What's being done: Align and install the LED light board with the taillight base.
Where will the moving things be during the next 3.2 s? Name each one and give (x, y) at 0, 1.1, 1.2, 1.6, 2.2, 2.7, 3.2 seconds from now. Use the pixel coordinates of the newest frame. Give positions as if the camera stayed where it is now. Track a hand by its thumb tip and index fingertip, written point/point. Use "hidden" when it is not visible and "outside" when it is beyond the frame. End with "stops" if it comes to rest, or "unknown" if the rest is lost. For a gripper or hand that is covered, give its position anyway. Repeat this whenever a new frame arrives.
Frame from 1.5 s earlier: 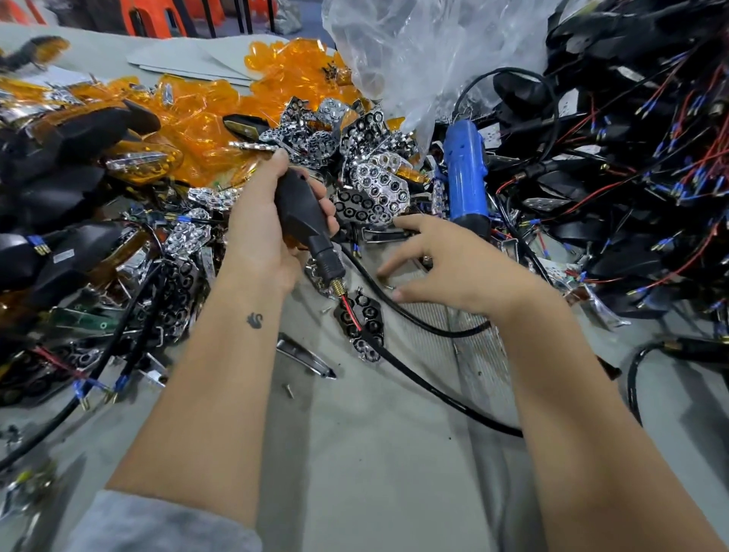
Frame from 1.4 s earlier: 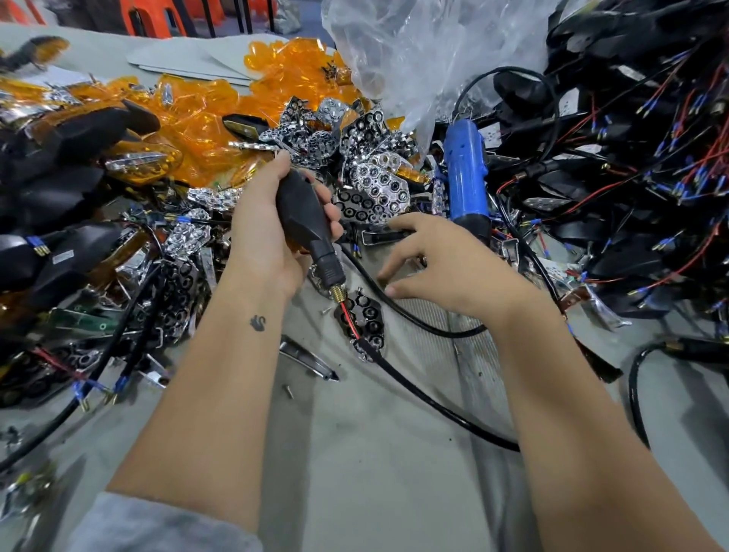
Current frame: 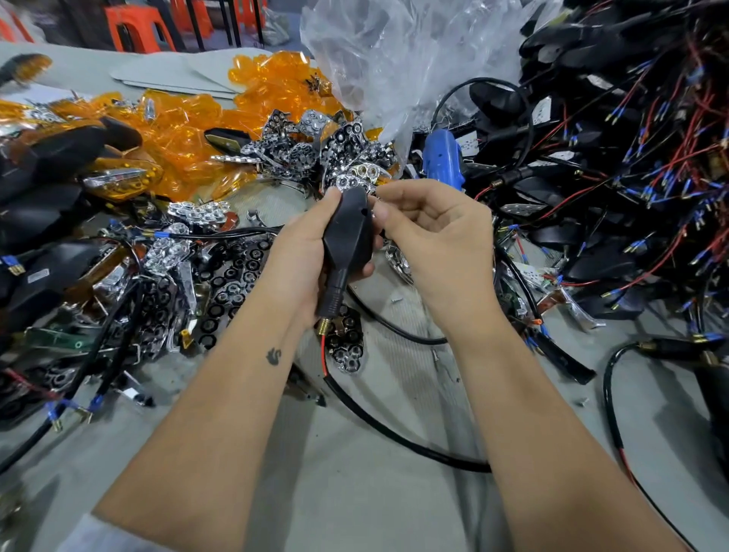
black taillight with amber lens and cable: (347, 237) (347, 245) (347, 245) (331, 233) (327, 226) (332, 226) (326, 221)
small metal screw: (372, 196) (362, 214) (362, 215) hidden hidden hidden hidden
left hand: (340, 187)/(373, 206) (342, 197)/(377, 219) (343, 197)/(378, 220) (320, 194)/(357, 206) (313, 183)/(335, 194) (317, 185)/(333, 195) (303, 181)/(327, 189)
right hand: (378, 212)/(378, 194) (377, 219)/(361, 199) (376, 221)/(360, 203) (427, 199)/(412, 186) (424, 201)/(459, 155) (421, 194)/(454, 178) (438, 135)/(432, 148)

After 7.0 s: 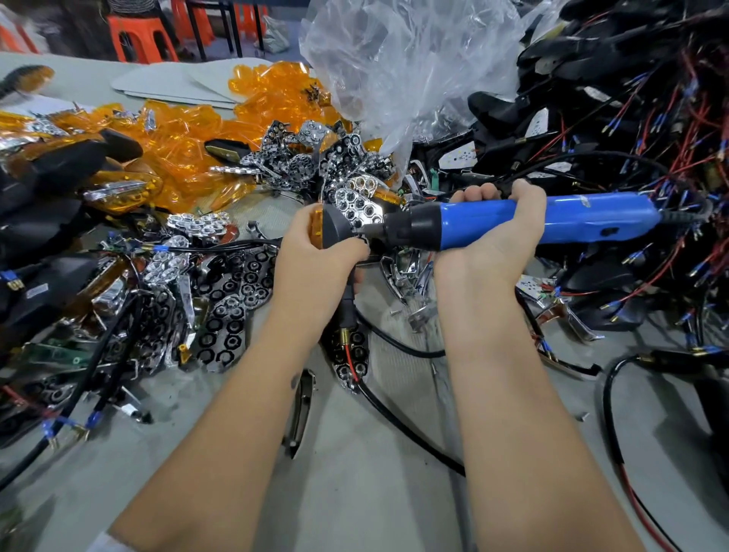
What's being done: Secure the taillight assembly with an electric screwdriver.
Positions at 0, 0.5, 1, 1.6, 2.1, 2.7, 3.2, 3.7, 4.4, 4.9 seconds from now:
black taillight with amber lens and cable: (331, 232) (328, 221) (306, 229) (319, 224) (303, 218) (299, 222) (355, 204) (440, 188) (525, 137) (114, 166)
blue electric screwdriver: hidden hidden (515, 198) (433, 205) (440, 224) stops
left hand: (366, 246)/(347, 221) (362, 237)/(341, 187) (286, 205)/(293, 206) (308, 206)/(326, 200) (278, 176)/(328, 196) (283, 174)/(322, 204) (333, 196)/(361, 196) (409, 263)/(410, 240) (331, 214)/(361, 232) (10, 239)/(26, 263)

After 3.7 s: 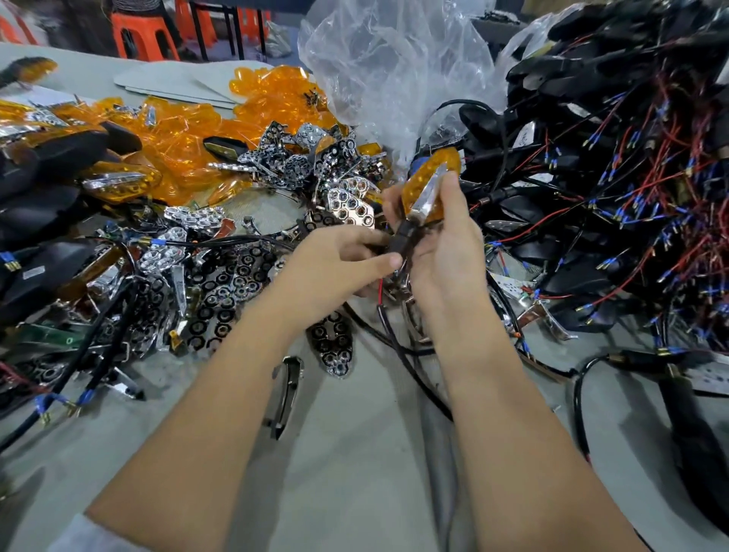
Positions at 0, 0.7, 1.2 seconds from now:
black taillight with amber lens and cable: (427, 190) (505, 145) (117, 155)
left hand: (396, 260)/(397, 238) (322, 210)/(351, 229) (15, 218)/(28, 242)
right hand: (440, 178)/(411, 184) (516, 141)/(467, 138) (101, 115)/(135, 147)

